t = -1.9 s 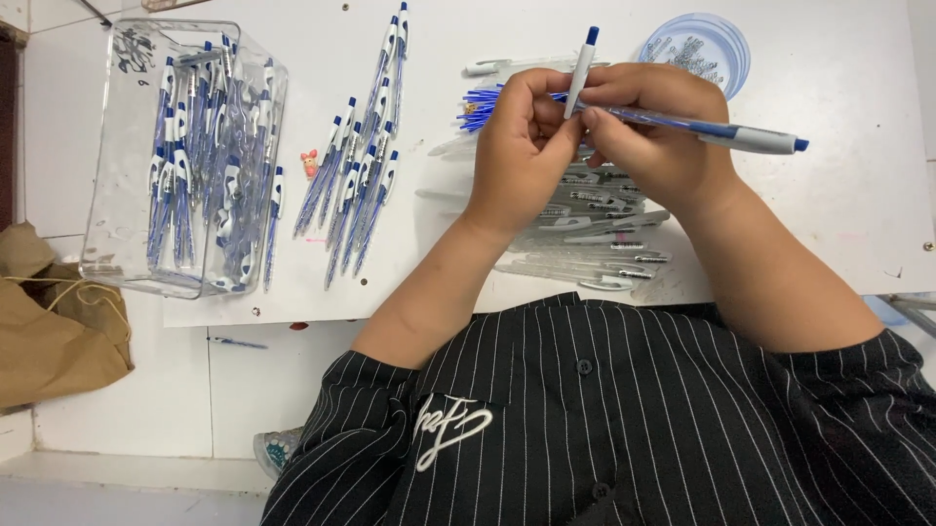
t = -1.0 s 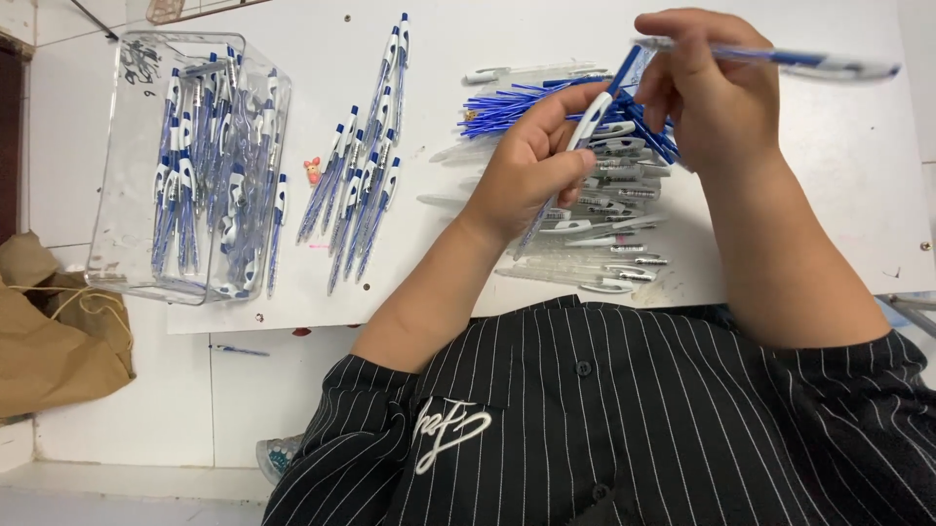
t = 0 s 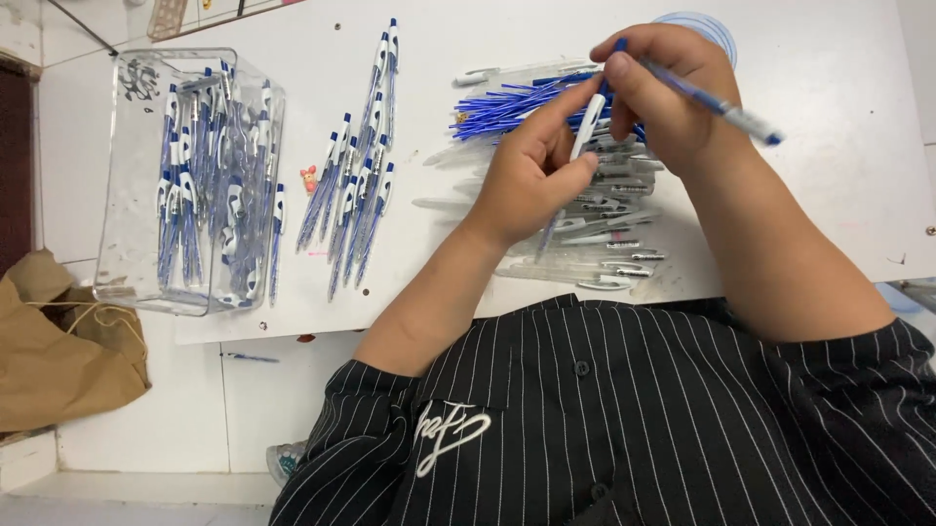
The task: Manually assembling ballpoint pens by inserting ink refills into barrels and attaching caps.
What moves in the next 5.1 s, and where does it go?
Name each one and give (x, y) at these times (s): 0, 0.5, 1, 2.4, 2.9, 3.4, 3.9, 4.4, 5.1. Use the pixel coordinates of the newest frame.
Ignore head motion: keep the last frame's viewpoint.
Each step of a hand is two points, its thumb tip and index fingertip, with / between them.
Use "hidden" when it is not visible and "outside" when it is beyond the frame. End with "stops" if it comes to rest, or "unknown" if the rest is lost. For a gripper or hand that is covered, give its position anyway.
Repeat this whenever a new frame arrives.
blue and white ballpoint pen: (702, 96) (669, 105) (665, 172) (758, 55) (695, 58) (605, 180) (690, 113) (728, 81) (736, 118)
clear pen with white clip: (570, 168) (542, 169) (562, 120) (680, 79) (689, 51) (545, 158) hidden hidden hidden
clear pen with white clip: (316, 190) (316, 190) (316, 190) (316, 190) (316, 190) (316, 190) (318, 169) (320, 149) (352, 105)
thin blue ink refill: hidden hidden hidden (579, 80) (551, 95) hidden hidden hidden hidden
left hand: (590, 158)/(594, 77) (553, 100)/(566, 79) (504, 79)/(505, 101) (542, 101)/(554, 94) (511, 112)/(517, 103) (484, 87)/(486, 69) (382, 118)/(361, 106) (332, 142)/(321, 134) (352, 87)/(354, 73)
right hand: (613, 57)/(602, 56) (610, 86)/(620, 67) (566, 152)/(559, 96) (644, 44)/(645, 60) (673, 67)/(692, 64) (549, 181)/(547, 141) (612, 77)/(634, 35) (672, 18)/(687, 7) (657, 54)/(625, 35)

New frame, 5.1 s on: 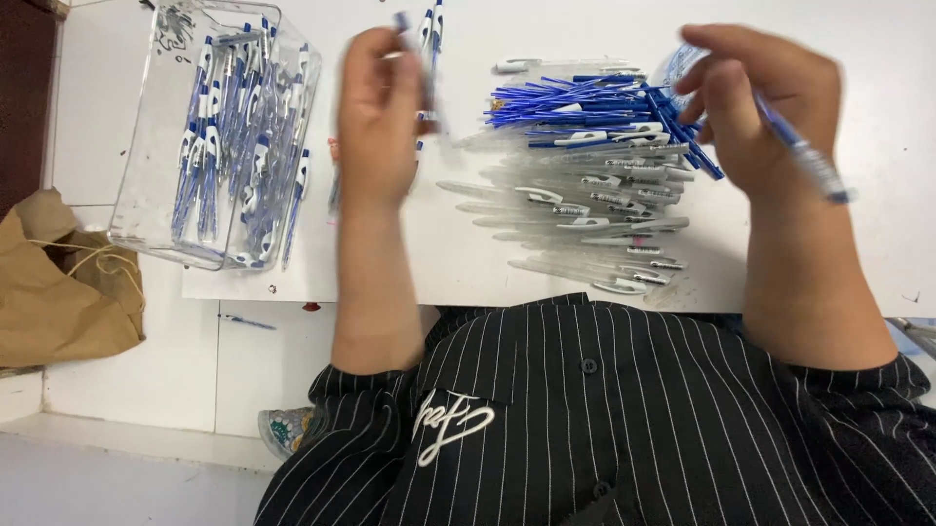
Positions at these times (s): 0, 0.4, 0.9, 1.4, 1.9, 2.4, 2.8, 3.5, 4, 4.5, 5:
blue and white ballpoint pen: (790, 134) (739, 151) (697, 166) (742, 134) (753, 125) (735, 163) (876, 78) (756, 110) (822, 84) (932, 49) (859, 56)
clear pen with white clip: (418, 73) (598, 126) (601, 121) (617, 160) (590, 156) (596, 153) (609, 172) (606, 135) (710, 55) (773, 40) (774, 101)
dark blue pen plunger: hidden (608, 46) (609, 53) (620, 54) (631, 55) (622, 52) (740, 50) hidden hidden hidden hidden
left hand: (409, 59)/(412, 45) (586, 72)/(621, 72) (582, 85)/(612, 79) (624, 119)/(646, 93) (599, 97)/(626, 76) (603, 101)/(621, 65) (630, 121)/(658, 101) (580, 96)/(582, 98) (610, 107)/(618, 103) (600, 100)/(609, 101) (592, 99)/(602, 92)
right hand: (722, 61)/(687, 40) (639, 132)/(643, 106) (611, 134)/(610, 122) (654, 90)/(638, 87) (711, 83)/(625, 86) (675, 110)/(637, 73) (769, 12)/(750, 36) (671, 121)/(676, 80) (745, 21)/(716, 40) (813, 13)/(793, 25) (751, 28)/(749, 53)

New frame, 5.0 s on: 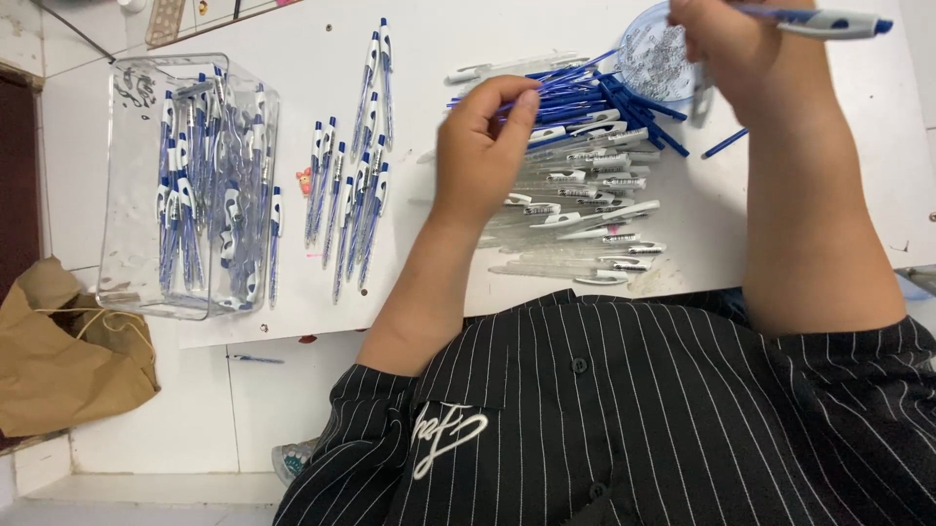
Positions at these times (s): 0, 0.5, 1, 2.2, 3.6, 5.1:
blue and white ballpoint pen: (790, 18) (717, 56) (648, 215) (697, 166) (630, 134) (673, 91)
clear pen with white clip: (701, 80) (712, 100) (588, 157) hidden hidden hidden
clear pen with white clip: hidden hidden hidden (367, 131) (519, 136) (540, 159)
dark blue pen plunger: hidden hidden hidden (342, 68) (526, 50) (584, 51)
thin blue ink refill: (567, 73) (547, 91) hidden hidden hidden hidden
left hand: (529, 100)/(539, 90) (510, 108)/(513, 91) (486, 97)/(486, 77) (345, 84)/(370, 66) (509, 82)/(527, 55) (545, 99)/(565, 70)
right hand: (678, 5)/(682, 29) (654, 62)/(669, 57) (590, 189)/(585, 149) (609, 144)/(567, 95) (555, 112)/(547, 106) (586, 48)/(566, 55)

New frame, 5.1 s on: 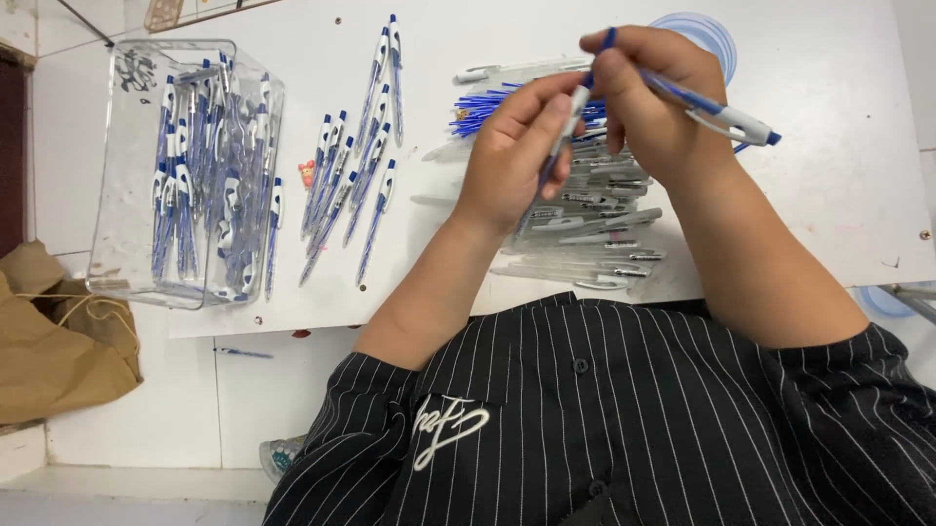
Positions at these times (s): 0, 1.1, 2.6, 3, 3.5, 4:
blue and white ballpoint pen: (687, 99) (664, 129) hidden (695, 137) (605, 194) (658, 183)
clear pen with white clip: (551, 161) (574, 122) hidden (632, 76) (538, 155) hidden
clear pen with white clip: (376, 222) (376, 222) (376, 222) (376, 222) (376, 188) (401, 135)
left hand: (560, 102)/(580, 74) (503, 78)/(507, 50) (548, 110)/(554, 110) (533, 112)/(535, 98) (381, 186)/(365, 177) (401, 125)/(406, 118)
right hand: (605, 53)/(582, 60) (577, 127)/(574, 78) unknown

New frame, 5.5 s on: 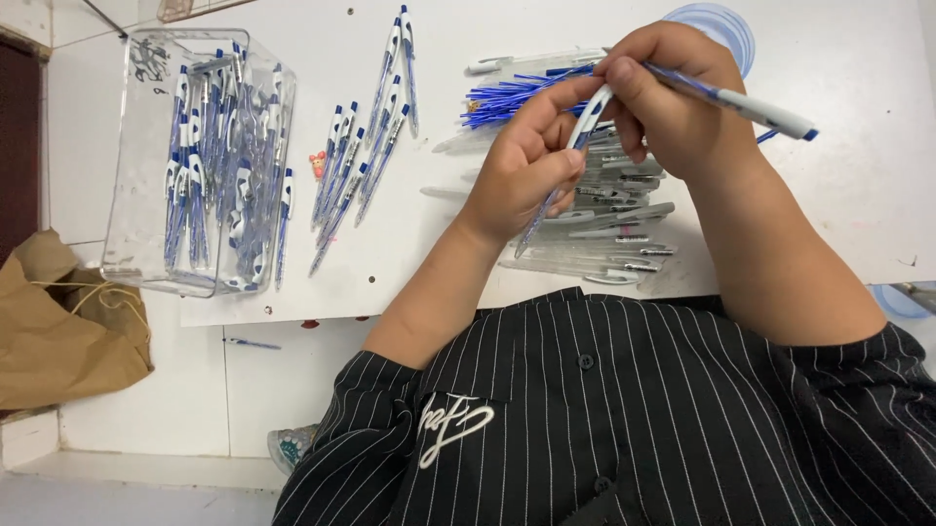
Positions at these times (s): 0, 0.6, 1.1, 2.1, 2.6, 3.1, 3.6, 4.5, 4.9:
blue and white ballpoint pen: (714, 95) (701, 104) (705, 107) (707, 103) (759, 89) (815, 75) (867, 40) (792, 34) (736, 45)
clear pen with white clip: (563, 168) (546, 163) (556, 156) (558, 137) (620, 64) (653, 64) (688, 32) (743, 112) (712, 27)
thin blue ink refill: hidden hidden hidden hidden hidden hidden (595, 96) (574, 95) hidden
left hand: (580, 152)/(600, 80) (561, 144)/(577, 70) (574, 147)/(582, 69) (551, 106)/(520, 76) (509, 80)/(544, 79) (585, 122)/(597, 122) (575, 117)/(580, 128) (558, 111)/(561, 112) (549, 115)/(552, 100)
right hand: (611, 60)/(606, 74) (621, 78)/(568, 81) (617, 53)/(607, 58) (626, 111)/(623, 71) (638, 55)/(630, 53) (721, 7)/(678, 32) outside/(745, 4) (722, 5)/(746, 35) (680, 36)/(703, 43)

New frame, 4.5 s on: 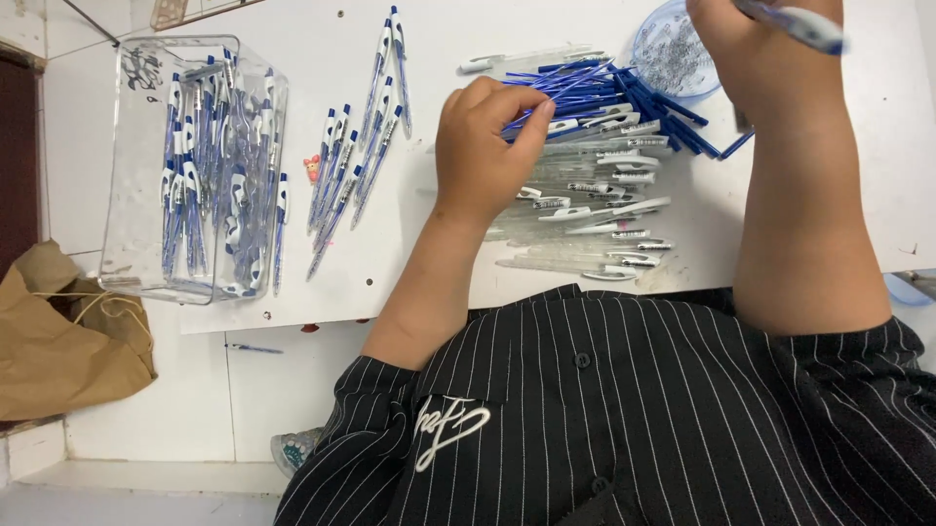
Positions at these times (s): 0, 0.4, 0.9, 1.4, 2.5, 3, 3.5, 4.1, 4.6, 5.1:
blue and white ballpoint pen: (782, 20) (727, 34) (603, 174) (616, 162) (681, 137) (683, 129) (703, 102) (707, 86) (707, 139) (837, 25)
clear pen with white clip: (736, 102) (702, 16) (545, 136) hidden hidden hidden hidden hidden hidden hidden
clear pen with white clip: (402, 75) (402, 75) (402, 75) (402, 75) (552, 94) (563, 96) (553, 143) (523, 141) (535, 142) (554, 155)
dark blue pen plunger: hidden hidden hidden hidden hidden (571, 11) (599, 57) (585, 24) (585, 21) (677, 12)
left hand: (548, 107)/(551, 107) (539, 111)/(542, 96) (500, 89)/(503, 77) (376, 88)/(371, 87) (546, 86)/(571, 49) (568, 112)/(565, 80) (561, 147)/(583, 60) (538, 132)/(563, 52) (553, 133)/(564, 42) (565, 155)/(596, 72)
right hand: outside/(736, 24) (669, 27)/(694, 34) (540, 152)/(540, 111) (543, 136)/(544, 104) (588, 101)/(592, 77) (580, 98)/(580, 82) (609, 53)/(586, 47) (670, 42)/(584, 44) (617, 86)/(579, 55) outside/(682, 19)

